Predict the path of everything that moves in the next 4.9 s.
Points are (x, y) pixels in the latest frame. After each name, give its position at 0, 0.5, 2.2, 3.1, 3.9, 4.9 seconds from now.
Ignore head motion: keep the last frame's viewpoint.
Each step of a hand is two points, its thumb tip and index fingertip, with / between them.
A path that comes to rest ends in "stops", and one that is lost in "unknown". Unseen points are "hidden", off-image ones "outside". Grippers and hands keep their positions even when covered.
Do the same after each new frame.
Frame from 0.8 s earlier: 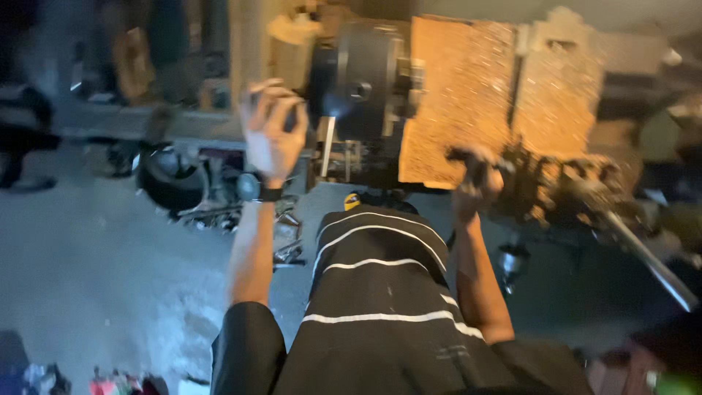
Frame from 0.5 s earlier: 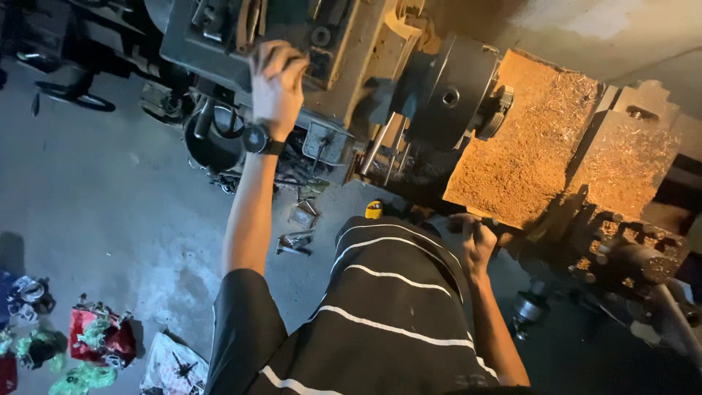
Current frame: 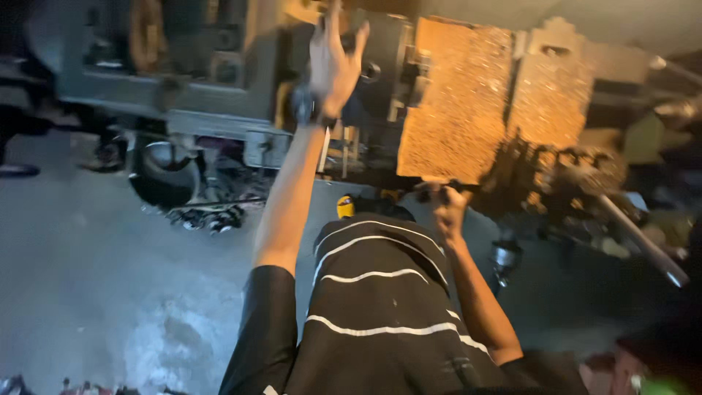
black T-handle chuck key: (441, 189) (444, 233) (444, 152) (280, 102) hidden hidden
large round lathe chuck: (375, 68) (377, 82) stops
thin metal hand file: (344, 156) (344, 156) (344, 156) (344, 156) (373, 155) (430, 107)
left hand: (366, 23)/(338, 2) (352, 44)/(350, 34) (238, 75)/(235, 73) (308, 192)/(314, 200) (379, 166)/(375, 169) (269, 175)/(256, 162)
right hand: (435, 190)/(425, 195) (435, 235)/(426, 239) (449, 147)/(429, 148) (267, 90)/(266, 96) (403, 243)/(404, 236) (428, 128)/(424, 141)

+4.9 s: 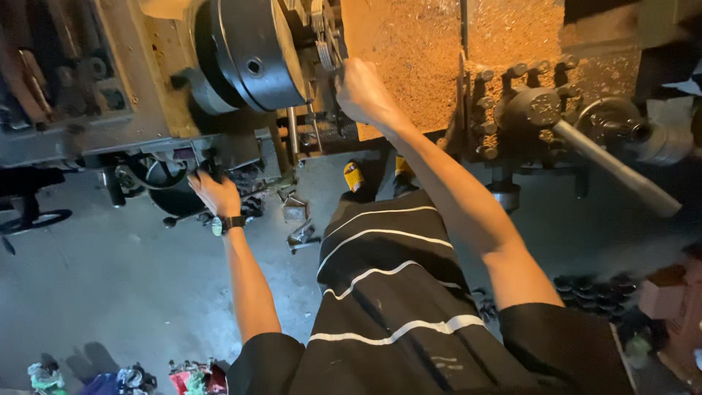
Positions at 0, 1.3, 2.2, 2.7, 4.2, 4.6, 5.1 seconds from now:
round metal clutch assembly: (326, 35) (326, 35) (326, 35) (326, 35) (338, 20) (335, 129) (253, 210)
large round lathe chuck: (261, 53) (261, 53) (284, 77) (271, 57) (231, 59) stops
thin metal hand file: (341, 64) (342, 71) (316, 130) (303, 134) stops
small dark metal spacer: hidden hidden hidden hidden (364, 29) (377, 63) (120, 37)
left hand: (218, 178)/(201, 169) (215, 182)/(218, 191) (233, 89)/(251, 70) (275, 21)/outside (346, 37)/(352, 35) (345, 141)/(336, 118) (266, 230)/(253, 202)
right hand: (349, 87)/(345, 104) (354, 94)/(342, 64) (319, 148)/(324, 124) (318, 154)/(316, 151) (359, 18)/(362, 18) (375, 48)/(386, 40) (112, 51)/(96, 18)

